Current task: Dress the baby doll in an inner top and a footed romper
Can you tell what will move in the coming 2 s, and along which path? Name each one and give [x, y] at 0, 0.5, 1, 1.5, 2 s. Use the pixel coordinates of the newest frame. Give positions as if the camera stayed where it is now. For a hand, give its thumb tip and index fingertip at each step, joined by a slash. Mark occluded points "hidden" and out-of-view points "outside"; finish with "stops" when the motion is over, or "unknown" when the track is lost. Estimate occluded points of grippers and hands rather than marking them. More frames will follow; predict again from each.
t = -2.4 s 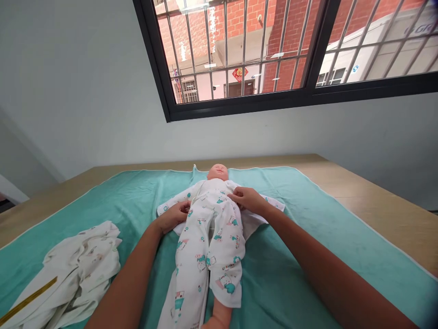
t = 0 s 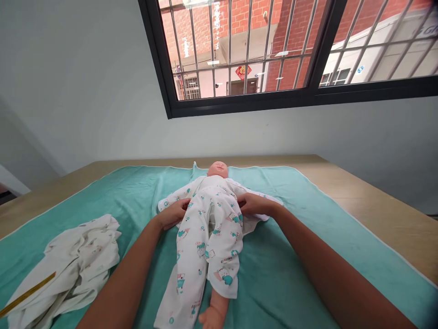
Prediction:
white printed baby pants: [207, 238] [211, 232] [214, 229] [219, 230] [219, 237]
left hand: [197, 217]/[203, 205] [203, 208]/[206, 203] [204, 203]/[206, 200] [207, 200]/[207, 195] [206, 200]/[205, 201]
right hand: [237, 213]/[235, 213] [236, 210]/[229, 206] [235, 205]/[233, 200] [234, 203]/[242, 199] [233, 199]/[240, 199]

